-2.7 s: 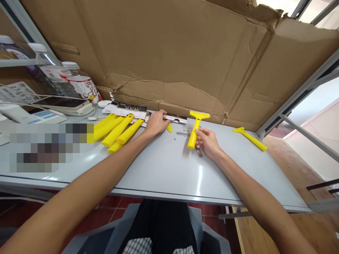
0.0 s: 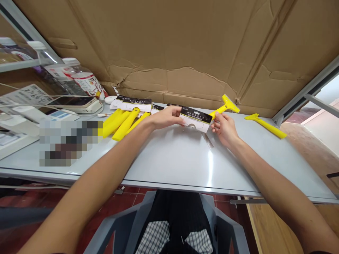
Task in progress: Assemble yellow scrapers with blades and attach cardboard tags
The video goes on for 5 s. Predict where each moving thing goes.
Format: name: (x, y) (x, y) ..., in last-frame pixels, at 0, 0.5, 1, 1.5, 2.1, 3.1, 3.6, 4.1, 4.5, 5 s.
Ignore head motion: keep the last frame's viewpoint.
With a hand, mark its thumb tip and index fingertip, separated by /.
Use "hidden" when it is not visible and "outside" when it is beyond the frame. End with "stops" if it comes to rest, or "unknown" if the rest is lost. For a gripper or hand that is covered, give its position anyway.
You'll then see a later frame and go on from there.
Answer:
yellow scraper: (220, 110) (219, 109) (220, 111) (221, 113) (218, 114) (210, 109) (216, 106) (216, 106) (212, 110) (194, 126)
black and white cardboard tag: (195, 119) (200, 119) (198, 119) (202, 121) (201, 120) (202, 122) (204, 118) (205, 118) (202, 120) (188, 137)
left hand: (187, 125)/(189, 120) (195, 117)/(193, 115) (198, 122)/(191, 113) (204, 123)/(196, 115) (204, 123)/(200, 120) (207, 129)/(199, 111) (207, 128)/(201, 115) (207, 126)/(203, 120) (208, 127)/(205, 122) (199, 144)/(197, 139)
right hand: (213, 111)/(217, 115) (209, 114)/(214, 115) (210, 114)/(216, 115) (210, 115)/(213, 115) (212, 117)/(212, 119) (202, 122)/(204, 116) (206, 118)/(209, 113) (208, 115)/(210, 113) (206, 115)/(207, 117) (191, 130)/(191, 132)

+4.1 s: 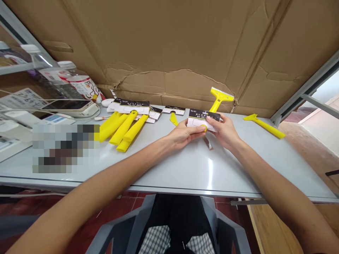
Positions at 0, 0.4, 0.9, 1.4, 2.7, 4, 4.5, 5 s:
yellow scraper: (215, 107) (210, 111) (193, 127) (195, 138) (202, 141) (196, 160) (193, 158) (193, 158)
black and white cardboard tag: (203, 120) (201, 122) (186, 139) (193, 130) (197, 126) (194, 135) (192, 137) (192, 137)
left hand: (206, 128)/(202, 121) (207, 128)/(204, 123) (199, 146)/(196, 141) (198, 150)/(198, 150) (197, 129)/(194, 116) (190, 137)/(194, 140) (183, 151)/(189, 147) (180, 159)/(183, 150)
right hand: (206, 117)/(209, 115) (205, 117)/(205, 118) (190, 132)/(189, 134) (197, 126)/(198, 124) (196, 124)/(202, 119) (191, 154)/(188, 144) (203, 152)/(200, 145) (209, 157)/(206, 148)

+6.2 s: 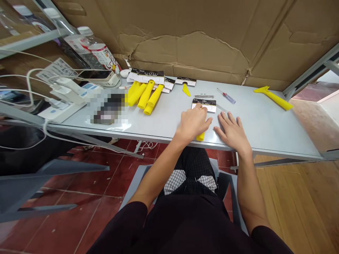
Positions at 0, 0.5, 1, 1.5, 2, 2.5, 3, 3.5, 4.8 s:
yellow scraper: (201, 133) (196, 120) (171, 105) (168, 109) (168, 106) (168, 102) stops
black and white cardboard tag: (204, 105) (200, 106) (173, 85) (172, 87) stops
yellow scraper: (274, 97) (274, 97) (274, 97) (274, 97) (270, 97) (233, 132) (206, 124) (197, 119) (198, 119)
left hand: (209, 117)/(205, 112) (198, 123)/(200, 113) (175, 99)/(175, 92) (176, 101)/(175, 96) (192, 101)/(191, 96) (212, 114)/(212, 112) (207, 106)/(205, 109) (199, 100)/(201, 102) (204, 105)/(204, 105)
right hand: (215, 127)/(218, 116) (214, 127)/(217, 116) (215, 128)/(217, 117) (220, 125)/(219, 117) (269, 101)/(276, 101) (231, 141)/(231, 131) (201, 134)/(203, 122) (214, 100)/(214, 100) (211, 98)/(211, 99)

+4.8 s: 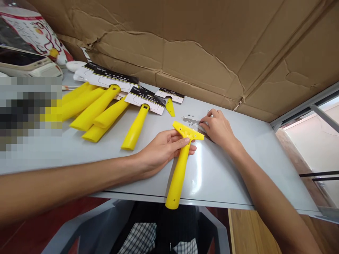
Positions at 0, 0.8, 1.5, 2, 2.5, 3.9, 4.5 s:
yellow scraper: (181, 162) (183, 163) (182, 165) (181, 165) (166, 167) (165, 167) (168, 163)
metal scraper blade: (193, 121) (196, 123) (190, 127) (187, 126) (184, 128) (183, 129) (183, 126)
yellow blade clamp plate: (170, 107) (170, 107) (170, 107) (170, 107) (170, 107) (170, 106) (198, 112)
left hand: (192, 138)/(193, 138) (193, 138)/(192, 137) (194, 140)/(193, 138) (195, 139)/(194, 136) (184, 130)/(184, 138) (181, 130)/(180, 136) (181, 128)/(181, 132)
right hand: (201, 122)/(200, 123) (203, 125)/(202, 132) (199, 129)/(198, 135) (197, 132)/(195, 136) (190, 135)/(190, 138) (180, 117)/(174, 115) (208, 120)/(200, 110)

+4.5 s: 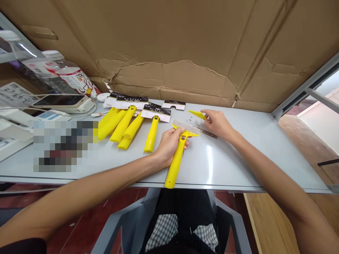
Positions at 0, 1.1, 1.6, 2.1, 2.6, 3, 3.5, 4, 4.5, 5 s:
yellow scraper: (177, 155) (184, 152) (184, 152) (184, 152) (184, 153) (184, 152) (184, 152) (185, 153) (185, 154) (187, 154)
metal scraper blade: (186, 128) (194, 124) (194, 124) (194, 125) (193, 124) (194, 125) (194, 125) (196, 127) stops
yellow blade clamp plate: (198, 114) (213, 116) (216, 118) (214, 118) (209, 119) (203, 120) (204, 118) (197, 123) (198, 121) (195, 123)
left hand: (185, 129)/(186, 133) (191, 125)/(194, 129) (191, 126)/(193, 130) (190, 126)/(193, 130) (190, 126)/(193, 129) (191, 126)/(193, 129) (191, 126)/(194, 129) (192, 127)/(194, 130) (193, 127)/(195, 131) (194, 129)/(197, 132)
right hand: (207, 120)/(199, 113) (214, 123)/(215, 110) (212, 126)/(216, 110) (215, 115)/(218, 115) (213, 119)/(219, 119) (208, 122)/(216, 124) (208, 121)/(214, 124) (203, 122)/(206, 127) (204, 119)/(207, 128) (201, 122)/(202, 128)

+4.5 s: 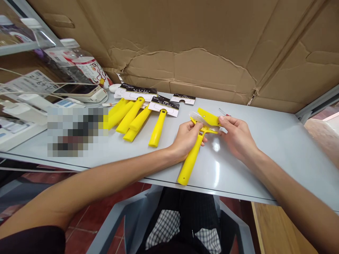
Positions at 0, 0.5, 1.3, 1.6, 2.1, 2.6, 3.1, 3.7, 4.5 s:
yellow scraper: (192, 152) (195, 153) (195, 153) (195, 151) (194, 150) (190, 145) (190, 146) (192, 146) (192, 150)
metal scraper blade: (204, 123) (206, 124) (203, 123) (202, 119) (204, 125) (206, 130) (202, 131) (216, 115) (210, 121)
yellow blade clamp plate: (209, 117) (206, 119) (204, 118) (209, 116) (212, 116) (219, 123) (214, 122) stops
left hand: (203, 124)/(205, 128) (204, 125)/(207, 129) (198, 122)/(206, 129) (198, 120)/(205, 127) (201, 119)/(204, 128) (192, 116)/(197, 121) (193, 117)/(197, 121) (198, 118)/(198, 122) (205, 129)/(203, 128)
right hand: (217, 115)/(219, 125) (213, 117)/(213, 126) (210, 119)/(213, 126) (215, 116)/(216, 124) (218, 114)/(218, 123) (227, 125)/(228, 129) (208, 132)/(206, 131) (223, 120)/(222, 126) (217, 124)/(216, 131)

